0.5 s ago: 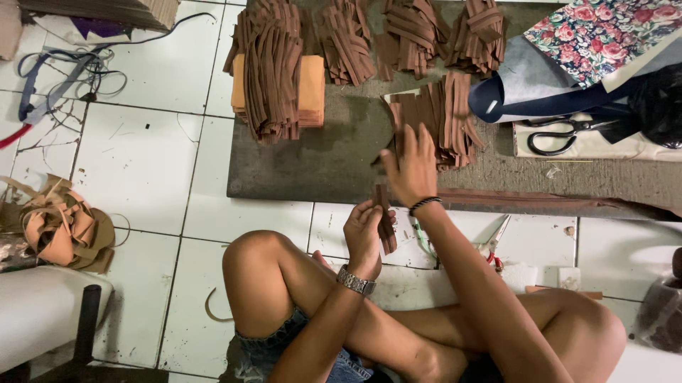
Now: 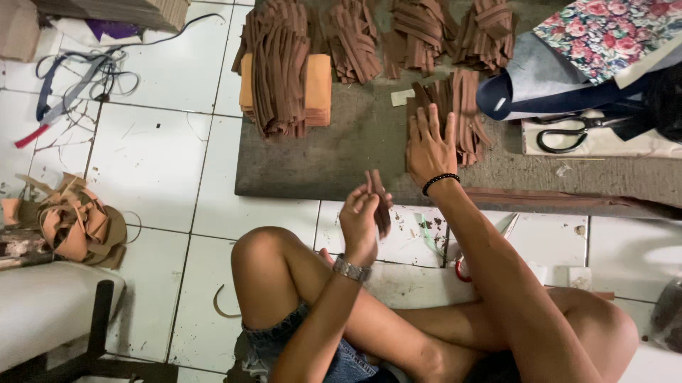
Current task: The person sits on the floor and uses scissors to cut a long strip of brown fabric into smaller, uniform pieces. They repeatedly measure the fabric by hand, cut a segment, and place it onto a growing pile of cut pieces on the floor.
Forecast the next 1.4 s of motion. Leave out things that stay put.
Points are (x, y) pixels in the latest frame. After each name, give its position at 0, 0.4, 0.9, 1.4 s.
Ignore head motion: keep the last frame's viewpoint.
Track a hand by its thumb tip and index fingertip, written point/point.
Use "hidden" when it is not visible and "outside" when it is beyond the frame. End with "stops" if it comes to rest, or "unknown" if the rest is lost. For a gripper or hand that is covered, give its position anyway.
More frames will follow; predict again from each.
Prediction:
short brown fabric strip: (378, 204) (363, 129) (374, 153) (374, 153)
long brown fabric strip: (575, 203) (575, 203) (575, 203) (559, 197)
left hand: (379, 198)/(371, 188) (362, 135)/(347, 105) (453, 231)/(462, 201) (409, 225)/(415, 199)
right hand: (411, 143)/(413, 118) (446, 206)/(449, 189) (471, 233)/(485, 216) (459, 226)/(474, 194)

